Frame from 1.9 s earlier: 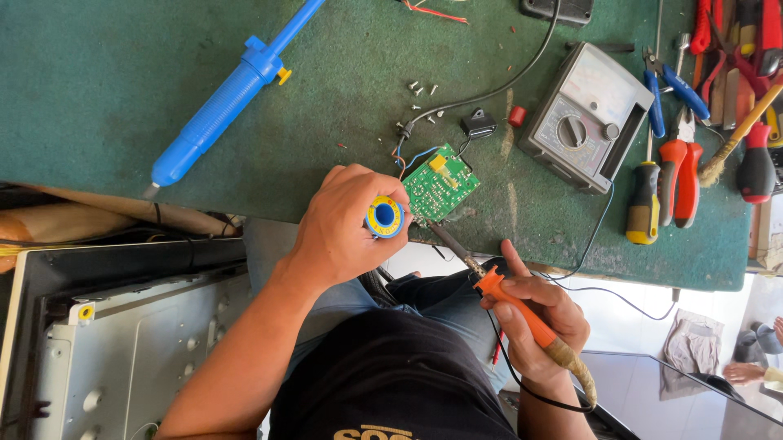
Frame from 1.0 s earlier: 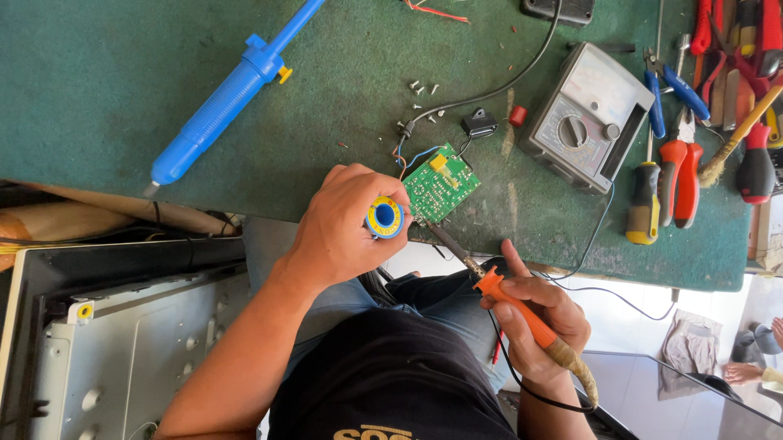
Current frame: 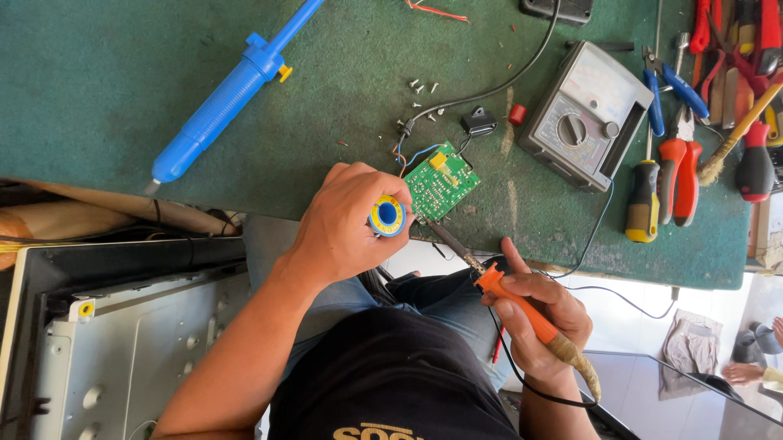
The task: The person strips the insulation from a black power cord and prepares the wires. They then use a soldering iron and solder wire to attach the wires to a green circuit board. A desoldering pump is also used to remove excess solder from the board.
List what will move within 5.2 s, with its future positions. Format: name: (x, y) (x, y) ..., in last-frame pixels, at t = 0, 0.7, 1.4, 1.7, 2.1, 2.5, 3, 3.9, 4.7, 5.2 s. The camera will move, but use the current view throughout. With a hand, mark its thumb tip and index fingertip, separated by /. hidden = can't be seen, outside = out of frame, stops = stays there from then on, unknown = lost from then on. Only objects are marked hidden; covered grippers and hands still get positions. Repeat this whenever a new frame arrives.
orange-handled soldering iron: (504, 293) (505, 293) (505, 293) (505, 293) (515, 295) (506, 338) (553, 329) (639, 332) (622, 305) (503, 294)
blue and yellow solder spool: (388, 216) (387, 216) (390, 216) (382, 210) (324, 133) (319, 121) stops
blue desoldering pump: (240, 86) (240, 86) (240, 86) (240, 86) (240, 86) (240, 86) (184, 78) (392, 322) (385, 259) (333, 195)
left hand: (404, 219)/(400, 205) (405, 218)/(401, 205) (406, 219)/(403, 207) (402, 207)/(396, 197) (344, 142)/(333, 105) (243, 94)/(219, 50) (205, 121)/(153, 36) (425, 392)/(407, 305) (412, 307)/(400, 246) (308, 280)/(372, 152)
right hand: (506, 301)/(509, 286) (506, 301)/(509, 285) (505, 301)/(507, 285) (504, 301)/(507, 285) (518, 306)/(518, 290) (520, 354)/(510, 340) (566, 346)/(561, 333) (669, 366)/(649, 333) (628, 324)/(636, 314) (496, 299)/(506, 288)

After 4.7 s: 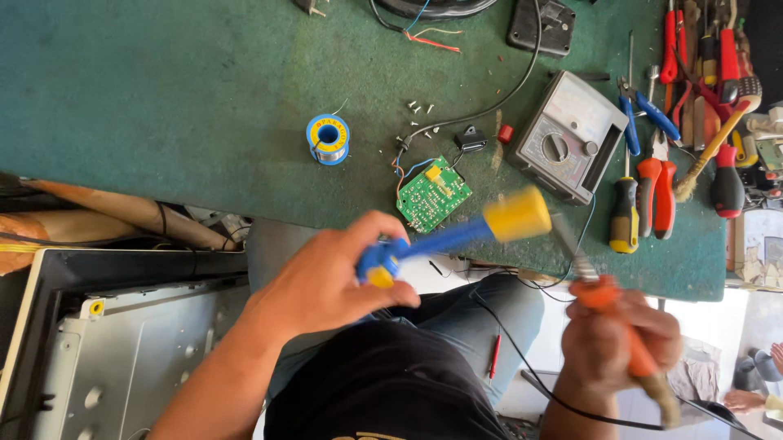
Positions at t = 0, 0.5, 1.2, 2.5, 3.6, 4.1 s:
orange-handled soldering iron: (604, 306) (495, 296) (491, 296) (493, 295) (592, 322) (540, 366)
blue desoldering pump: (385, 260) (344, 185) (375, 154) (418, 152) (391, 192) (379, 311)
left hand: (410, 303)/(399, 249) (327, 250)/(377, 157) (380, 198)/(401, 122) (420, 199)/(428, 126) (401, 265)/(383, 179) (488, 416)/(470, 350)
right hand: (609, 323)/(618, 315) (488, 301)/(498, 291) (483, 301)/(491, 292) (485, 301)/(493, 292) (617, 345)/(611, 328) (595, 425)/(565, 372)

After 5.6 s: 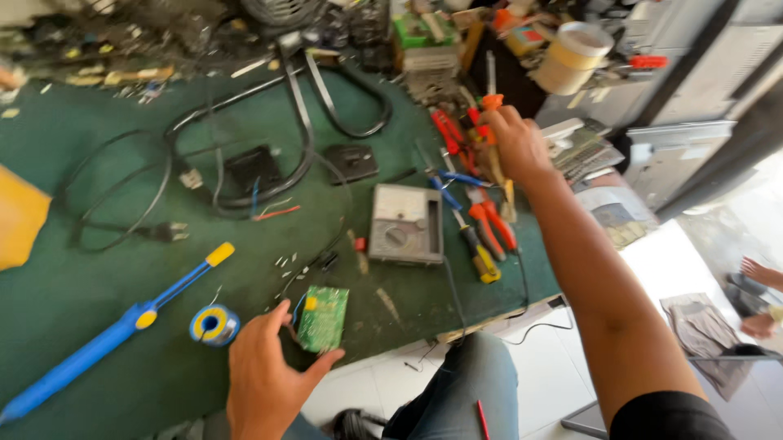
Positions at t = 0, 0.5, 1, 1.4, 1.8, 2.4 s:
orange-handled soldering iron: (494, 116) (483, 217) (463, 382) (486, 377) (378, 303) (439, 352)
red utility knife: hidden (537, 101) (319, 412) (234, 348) (291, 329) (306, 345)
left hand: (339, 351)/(285, 302) (348, 340)/(286, 298) (335, 406)/(360, 377) (248, 352)/(249, 333) (307, 330)/(291, 309) (313, 349)/(314, 316)
right hand: (494, 143)/(486, 123) (562, 117)/(567, 112) (450, 430)/(461, 411) (515, 412)/(489, 383) (346, 345)/(367, 320) (475, 386)/(449, 344)

